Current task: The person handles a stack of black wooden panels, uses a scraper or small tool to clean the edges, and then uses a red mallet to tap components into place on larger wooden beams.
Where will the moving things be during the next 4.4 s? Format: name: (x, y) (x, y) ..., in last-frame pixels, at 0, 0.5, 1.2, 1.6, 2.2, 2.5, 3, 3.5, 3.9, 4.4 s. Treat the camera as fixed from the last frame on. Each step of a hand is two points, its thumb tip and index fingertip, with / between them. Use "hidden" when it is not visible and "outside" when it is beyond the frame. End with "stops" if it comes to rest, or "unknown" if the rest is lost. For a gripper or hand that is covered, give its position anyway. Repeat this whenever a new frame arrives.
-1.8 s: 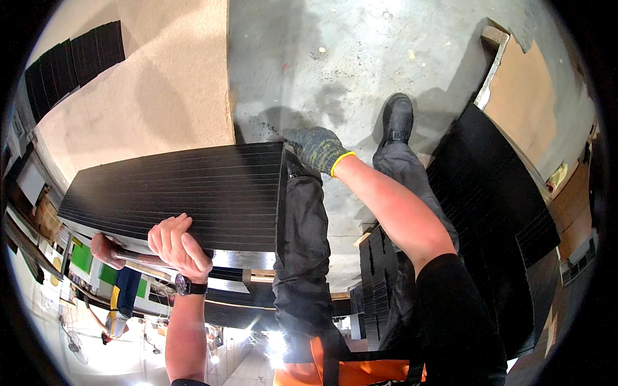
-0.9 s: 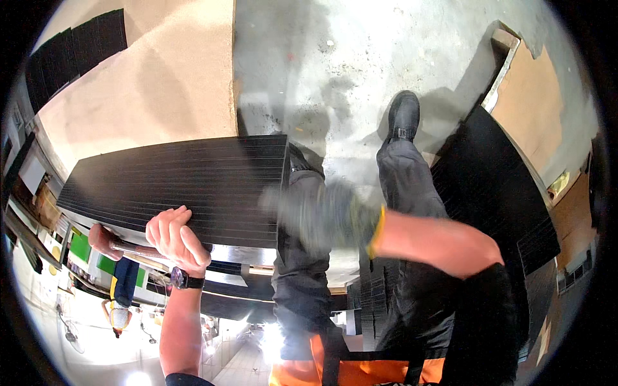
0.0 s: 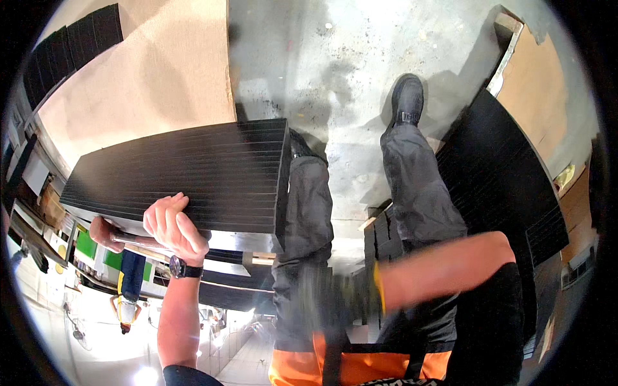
stack of black wooden panels: (185, 181) (185, 181) (185, 181) (185, 181) (185, 181) (185, 181) (185, 181) (165, 113) (185, 145) (188, 165)
red mallet: (118, 236) (118, 236) (118, 236) (118, 236) (118, 236) (127, 220) (143, 242) (140, 258) stops
small metal scraper blade: hidden hidden (227, 183) (158, 253) (192, 263) stops
left hand: (184, 217)/(187, 203) (191, 210)/(192, 202) (229, 186)/(224, 188) (237, 164)/(228, 174) (235, 176)/(232, 179) (242, 158)/(229, 150) (286, 255)/(272, 251) (334, 192)/(341, 181) (242, 202)/(255, 177) unknown
right hand: (296, 240)/(275, 222) (304, 322)/(296, 315) (257, 177)/(249, 156) (175, 250)/(164, 241) (202, 253)/(198, 245) (174, 215)/(155, 195) (183, 247)/(171, 233) (182, 273)/(164, 259) (321, 84)/(331, 72) (321, 106)/(326, 114)

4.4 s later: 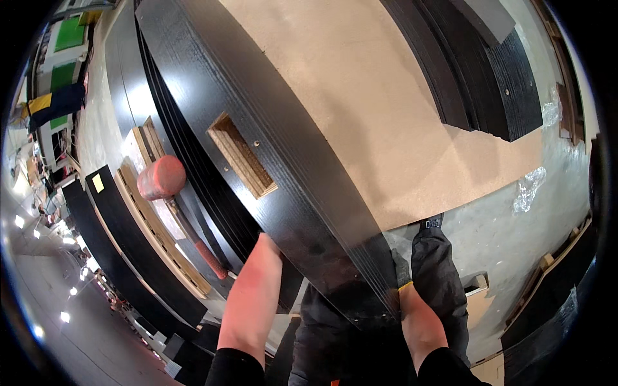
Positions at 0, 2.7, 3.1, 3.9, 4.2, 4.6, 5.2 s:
stack of black wooden panels: (266, 154) (243, 66) (203, 10) stops
red mallet: (172, 201) (172, 201) (172, 201) (226, 313) (413, 320) (347, 331) (277, 332)
small metal scraper blade: (231, 274) (231, 274) (231, 274) (242, 257) (221, 320) (190, 321) (165, 321)
right hand: (397, 249)/(388, 251) (330, 208)/(327, 191) (248, 261)/(259, 241) (298, 317)/(310, 310) (441, 328)/(454, 314) (424, 301)/(433, 289) (336, 338)/(341, 339)

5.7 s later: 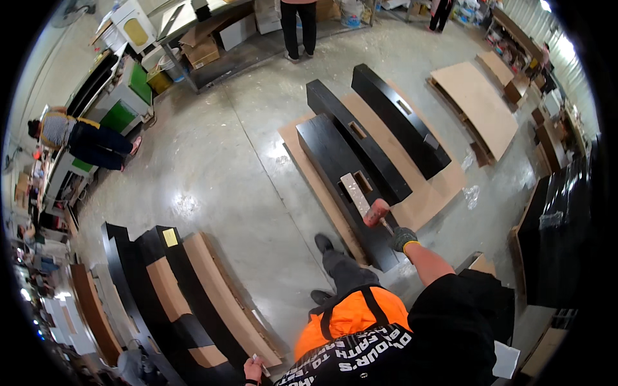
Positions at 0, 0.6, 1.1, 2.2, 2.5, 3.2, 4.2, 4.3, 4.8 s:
red mallet: (380, 218) (360, 205) (362, 210) (316, 127) (291, 120) (323, 122) (308, 94) (305, 94) (295, 77)
small metal scraper blade: (261, 365) hidden hidden hidden hidden (319, 35) hidden hidden (346, 101)
white-speckled wooden block: (356, 195) (356, 205) (355, 211) (300, 124) (279, 110) (316, 103) (349, 115) stops
left hand: (259, 356)/(264, 362) (201, 339)/(202, 339) (192, 233)/(193, 242) (210, 72)/(207, 75) (249, 41)/(246, 42) (317, 36)/(311, 32) (334, 82)/(335, 81) (333, 84)/(334, 83) (351, 111)/(350, 111)
right hand: (393, 242)/(399, 236) (358, 231)/(369, 223) (351, 239)/(365, 244) (297, 137)/(292, 151) (279, 120)/(270, 130) (313, 110)/(303, 118) (311, 83)/(306, 86) (307, 79)/(303, 81) (300, 65)/(298, 64)

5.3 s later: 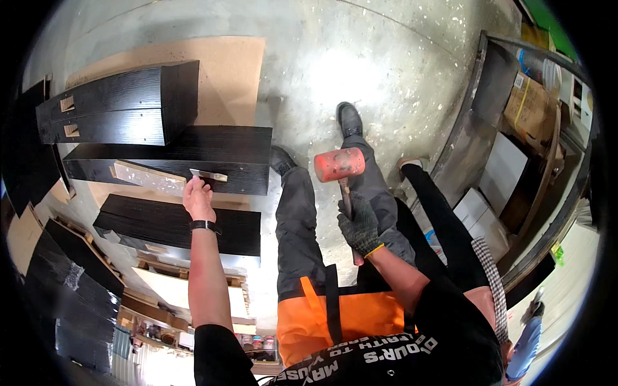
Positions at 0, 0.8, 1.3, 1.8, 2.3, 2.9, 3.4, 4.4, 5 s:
red mallet: (343, 177) (274, 109) (265, 117) (262, 127) (279, 109) (275, 114) stops
left hand: (196, 175)/(200, 178) (224, 151)/(221, 143) (230, 156)/(229, 156) (229, 158)/(228, 161) (229, 157)/(228, 160) (229, 158)/(228, 161) (229, 158)/(228, 161) (226, 158)/(228, 162) (222, 157)/(225, 161)
right hand: (342, 216)/(348, 201) (307, 137)/(292, 112) (288, 141)/(283, 122) (289, 145)/(277, 126) (304, 135)/(291, 114) (301, 134)/(288, 121) (297, 134)/(286, 122) stops

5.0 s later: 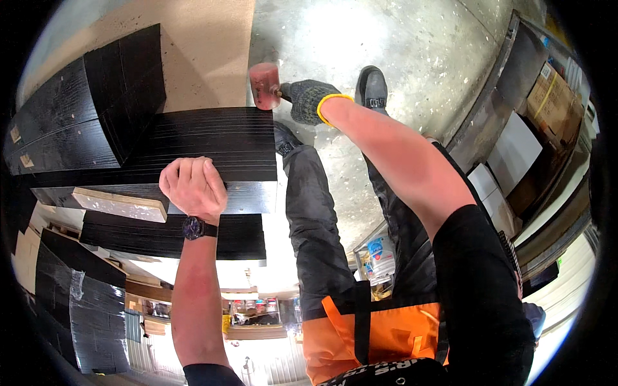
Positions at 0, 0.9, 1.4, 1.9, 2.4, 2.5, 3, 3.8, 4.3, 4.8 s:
red mallet: (271, 89) (269, 88) (272, 91) (272, 93) (270, 94) (270, 83) (270, 110) (268, 91) (301, 82) (282, 140)
left hand: (206, 160)/(210, 162) (205, 159)/(209, 160) (205, 159)/(209, 162) (206, 159)/(208, 161) (206, 159)/(208, 162) (206, 159)/(208, 162) (206, 159)/(209, 161) (205, 161)/(209, 162) (208, 159)/(210, 159) (194, 162)/(194, 160)
right hand: (300, 107)/(286, 93) (303, 117)/(288, 100) (304, 115)/(285, 98) (295, 125)/(288, 105) (297, 115)/(286, 98) (295, 115)/(288, 98) (312, 139)/(288, 110) (291, 114)/(282, 96) (307, 121)/(308, 97) (271, 168)/(290, 141)

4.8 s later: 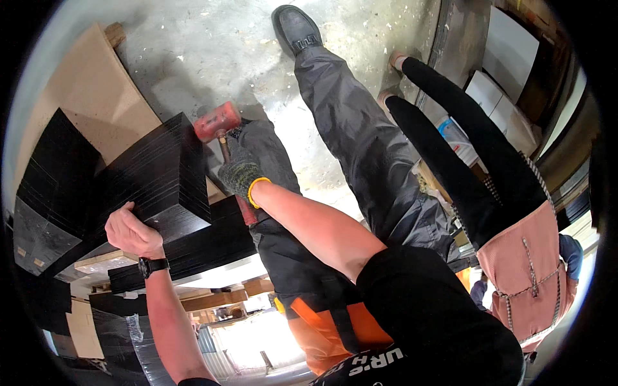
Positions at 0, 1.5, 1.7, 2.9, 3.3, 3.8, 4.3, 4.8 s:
red mallet: (221, 133) (233, 137) (229, 152) (200, 100) (166, 136) (161, 99) (174, 106) (174, 89)
right hand: (222, 166)/(231, 130) (228, 180)/(230, 157) (238, 193)/(241, 167) (221, 131)/(219, 111) (200, 146)/(185, 123) (204, 108)/(186, 95) (211, 114)/(200, 98) (208, 96)/(196, 88)

